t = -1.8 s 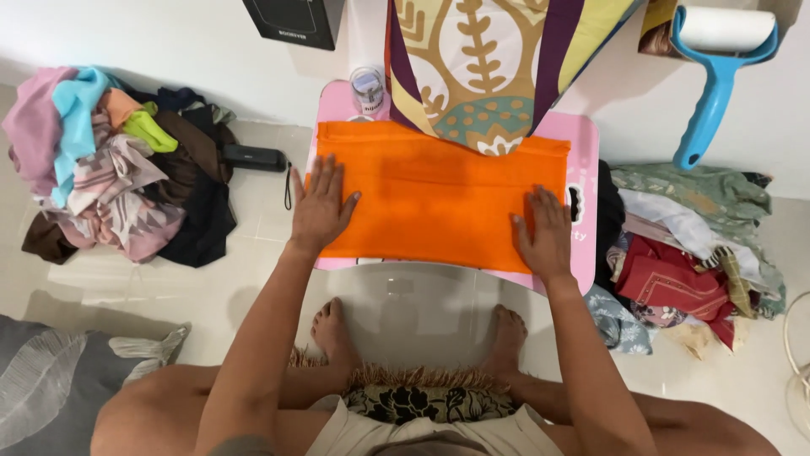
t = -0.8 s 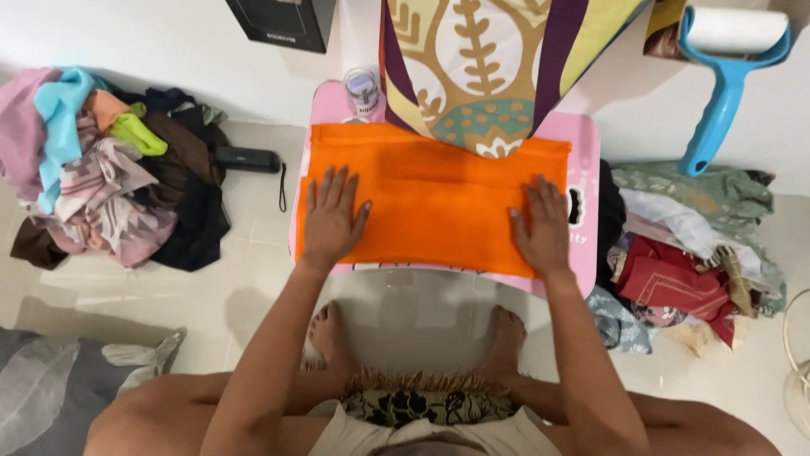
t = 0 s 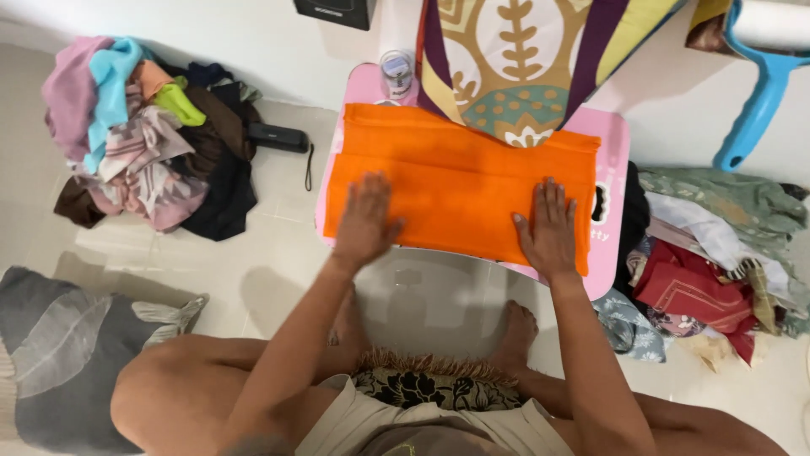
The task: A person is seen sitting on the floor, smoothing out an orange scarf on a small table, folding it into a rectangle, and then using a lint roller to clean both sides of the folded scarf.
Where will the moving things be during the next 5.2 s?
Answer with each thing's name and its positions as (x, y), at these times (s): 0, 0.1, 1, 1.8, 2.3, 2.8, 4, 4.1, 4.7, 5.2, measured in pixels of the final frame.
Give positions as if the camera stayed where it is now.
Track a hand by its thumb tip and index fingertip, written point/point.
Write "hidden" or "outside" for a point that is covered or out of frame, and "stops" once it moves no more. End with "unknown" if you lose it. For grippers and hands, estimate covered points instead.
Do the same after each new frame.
blue lint roller: (776, 68) (776, 68) (776, 68) (776, 68) (776, 68) (776, 68) (711, 134) (574, 168) (565, 210) (399, 185)
left hand: (402, 223)/(389, 183) (412, 229)/(396, 189) (344, 191)/(335, 176) (378, 205)/(361, 171) (394, 200)/(378, 166) (387, 194)/(370, 159) (376, 207)/(374, 183) (369, 206)/(370, 183) (363, 213)/(367, 180) (345, 180)/(338, 161)
right hand: (515, 213)/(538, 185) (516, 214)/(540, 187) (517, 213)/(541, 187) (518, 214)/(547, 188) (502, 226)/(523, 191) (558, 223)/(586, 199) (708, 170)/(729, 156) (591, 190)/(599, 171) (586, 222)/(586, 208) (419, 198)/(418, 181)

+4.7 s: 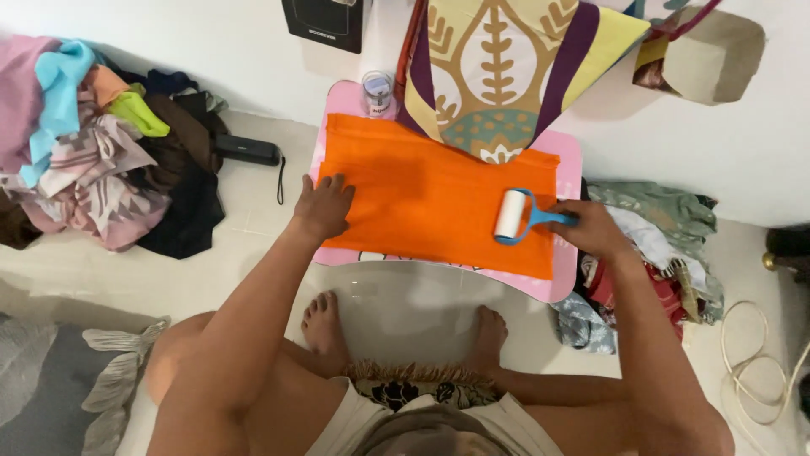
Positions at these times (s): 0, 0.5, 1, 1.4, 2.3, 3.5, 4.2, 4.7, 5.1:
blue lint roller: (534, 217) (389, 194) (497, 222) (407, 229) (417, 234) (515, 236) (502, 208) (483, 202) (360, 183)
left hand: (345, 223)/(348, 191) (327, 190)/(319, 172) (322, 217)/(325, 194) (348, 230)/(341, 207) (353, 234)/(341, 214) (398, 282)/(415, 244) (389, 236)/(389, 207) (343, 187)/(331, 171) (325, 192)/(321, 186)
right hand: (551, 228)/(550, 215) (404, 207)/(403, 191) (513, 234)/(512, 222) (421, 235)/(421, 225) (427, 240)/(431, 231) (530, 246)/(531, 236) (517, 213)/(519, 206) (498, 207)/(501, 200) (369, 188)/(372, 179)

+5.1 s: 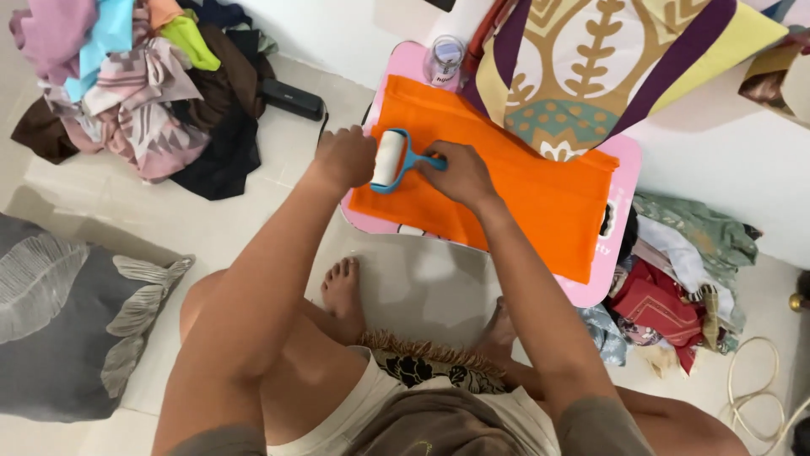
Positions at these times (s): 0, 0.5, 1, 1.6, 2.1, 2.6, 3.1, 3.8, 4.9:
blue lint roller: (409, 160) (599, 230) (426, 196) (590, 250) (461, 180) (539, 194) (503, 181) (604, 225) (549, 219)
left hand: (367, 161)/(362, 154) (358, 174)/(364, 161) (359, 198)/(342, 164) (355, 198)/(337, 173) (362, 168)/(356, 149) (365, 177)/(371, 142) (365, 169)/(372, 143) (361, 173)/(367, 140) (356, 177)/(360, 142)
right hand: (419, 167)/(422, 158) (613, 238)/(623, 232) (436, 204)/(441, 197) (602, 262)/(608, 254) (472, 188)/(480, 184) (550, 201)/(559, 201) (515, 187)/(525, 186) (615, 232)/(624, 234) (559, 228)/(569, 224)

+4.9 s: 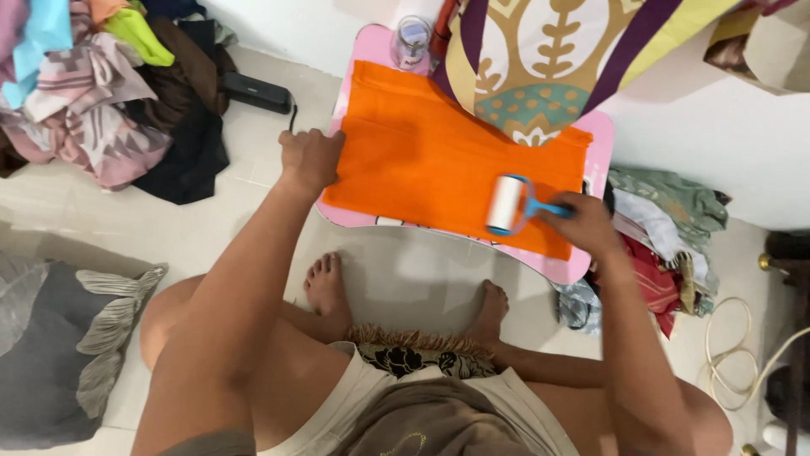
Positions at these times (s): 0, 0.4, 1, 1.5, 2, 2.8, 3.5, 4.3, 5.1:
blue lint roller: (529, 206) (535, 226) (378, 193) (581, 237) (441, 173) (567, 201) (536, 221) (807, 112) (737, 107)
left hand: (333, 177)/(334, 140) (335, 158)/(326, 133) (347, 165)/(345, 150) (349, 186)/(347, 164) (342, 154)/(329, 138) (339, 170)/(337, 136) (334, 169)/(331, 138) (343, 178)/(335, 140) (342, 160)/(333, 128)
right hand: (540, 215)/(549, 211) (549, 238)/(558, 231) (393, 200)/(402, 194) (595, 247)/(604, 243) (451, 180)/(461, 176) (579, 211)/(588, 210) (555, 234)/(561, 230) outside (796, 173)/outside

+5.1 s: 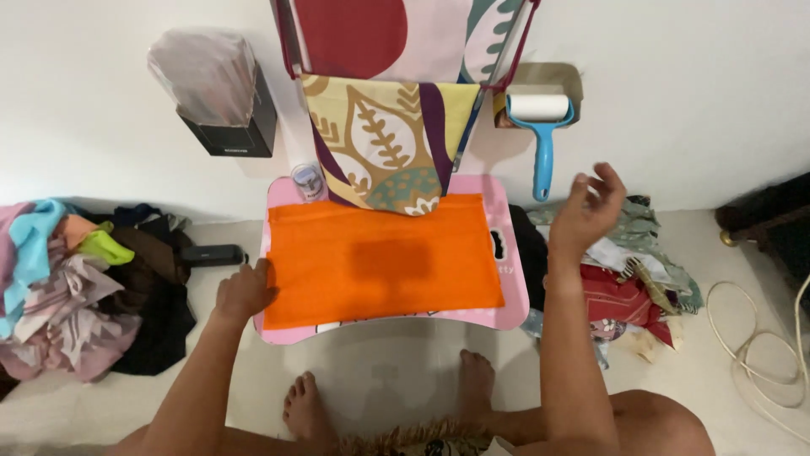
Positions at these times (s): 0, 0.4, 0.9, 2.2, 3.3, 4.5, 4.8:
orange scarf: (382, 258) (382, 258) (371, 268) (370, 280) (371, 279) (381, 293) (381, 295)
left hand: (275, 291)/(262, 269) (284, 248)/(277, 230) (280, 229)/(279, 217) (290, 305)/(286, 274) (257, 232)/(263, 228) (262, 326)/(264, 324) (262, 339)/(265, 332)
right hand: (579, 173)/(606, 163) (446, 227)/(447, 219) (443, 214)/(441, 202) (446, 283)/(450, 257) (465, 218)/(460, 213) (491, 297)/(484, 297) (494, 306)/(490, 305)

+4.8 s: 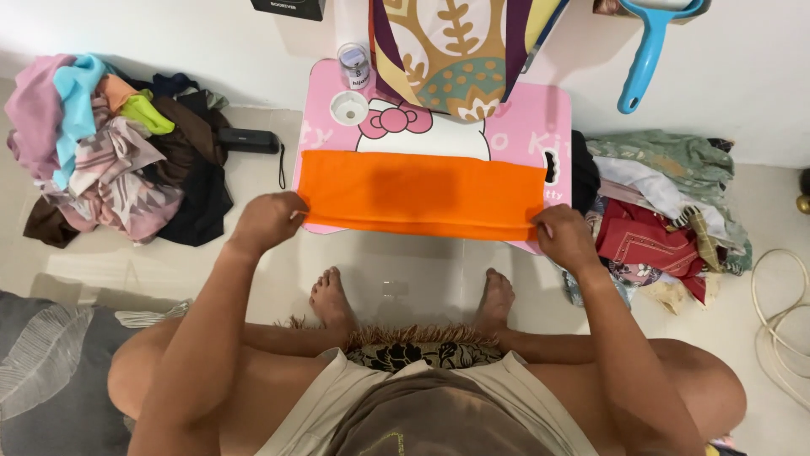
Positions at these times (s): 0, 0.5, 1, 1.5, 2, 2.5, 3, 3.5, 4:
orange scarf: (421, 195) (419, 195) (422, 169) (416, 175) (421, 179) (423, 178) (420, 176) stops
left hand: (299, 216)/(302, 210) (296, 207)/(299, 199) (301, 97)/(305, 87) (307, 160)/(314, 141) (317, 163)/(311, 155) (306, 160)/(304, 162) (301, 158)/(299, 144) (307, 172)/(311, 155) (296, 175)/(303, 155)
right hand: (540, 226)/(535, 224) (545, 220)/(538, 218) (558, 120)/(555, 113) (531, 164)/(531, 153) (532, 176)/(532, 170) (536, 179)/(536, 182) (532, 182)/(524, 171) (519, 186)/(523, 169) (527, 191)/(531, 172)

